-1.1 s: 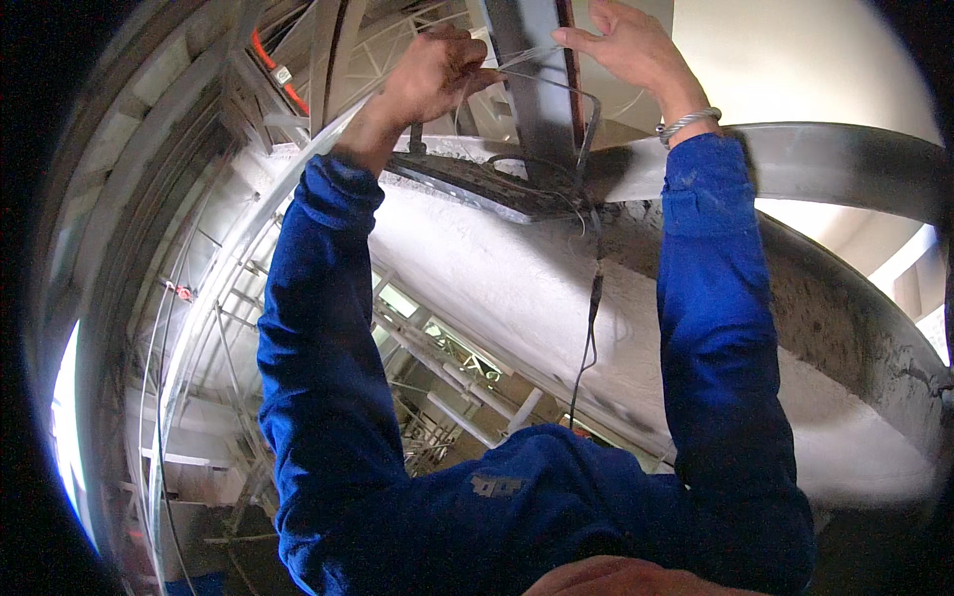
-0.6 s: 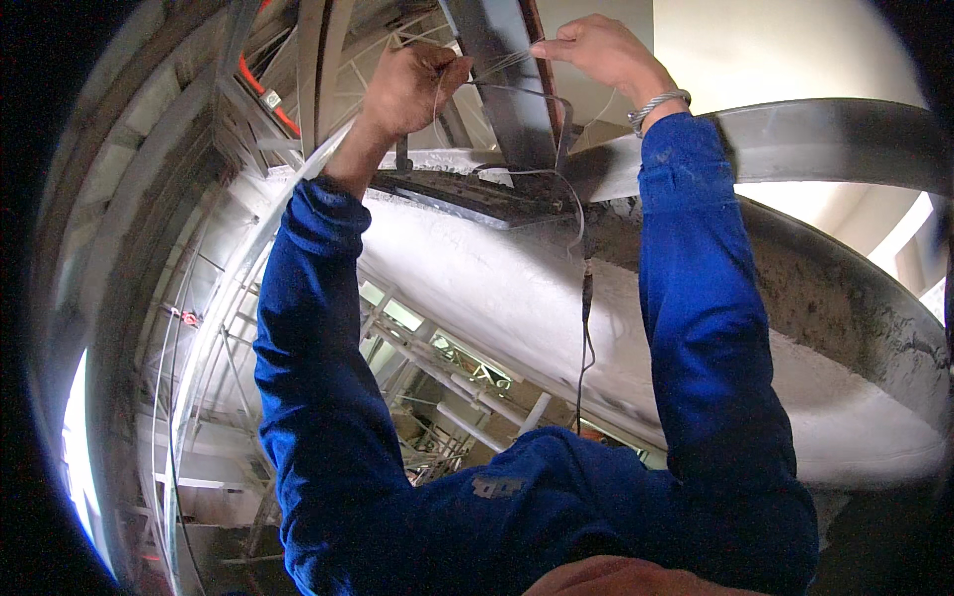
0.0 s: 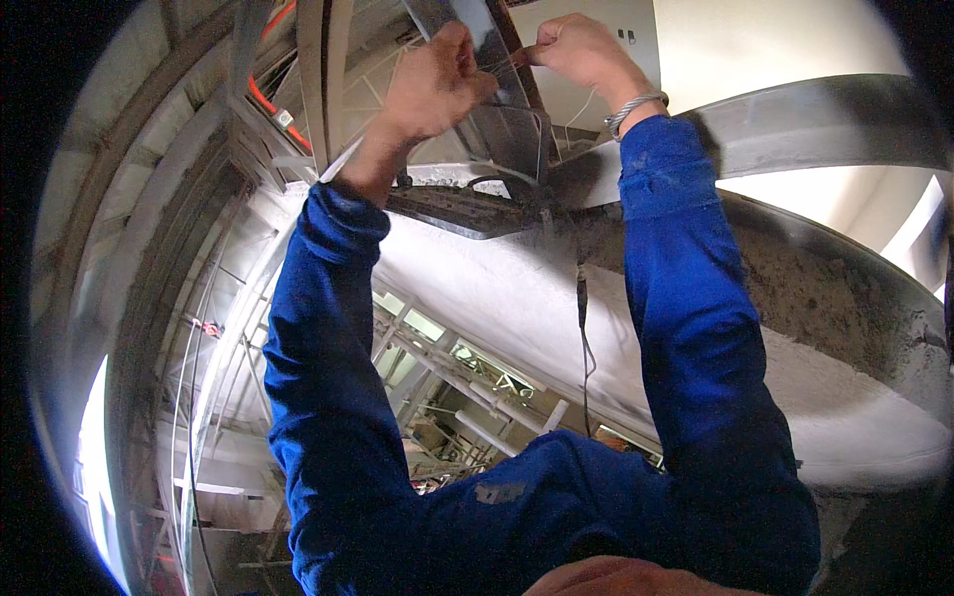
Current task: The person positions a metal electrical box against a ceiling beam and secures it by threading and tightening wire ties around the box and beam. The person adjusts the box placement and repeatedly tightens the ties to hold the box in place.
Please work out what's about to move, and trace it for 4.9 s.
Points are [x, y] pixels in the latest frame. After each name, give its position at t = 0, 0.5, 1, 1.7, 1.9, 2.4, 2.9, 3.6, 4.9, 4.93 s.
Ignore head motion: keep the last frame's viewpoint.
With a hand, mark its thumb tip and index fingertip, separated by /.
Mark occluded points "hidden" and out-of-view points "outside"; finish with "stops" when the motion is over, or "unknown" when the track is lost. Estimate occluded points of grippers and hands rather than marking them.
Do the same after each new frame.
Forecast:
left hand: [483, 73]/[472, 57] [490, 67]/[481, 66] [500, 38]/[506, 48] [502, 49]/[499, 53] [485, 58]/[489, 47] [480, 63]/[496, 45] [496, 44]/[493, 45] [499, 44]/[497, 39] [401, 108]/[405, 101] [387, 107]/[396, 97]
right hand: [512, 55]/[549, 54] [522, 40]/[537, 39] [507, 47]/[504, 47] [515, 55]/[509, 41] [516, 52]/[506, 33] [511, 51]/[505, 34] [514, 40]/[511, 32] [522, 46]/[518, 35] [536, 30]/[546, 27] [536, 30]/[545, 28]

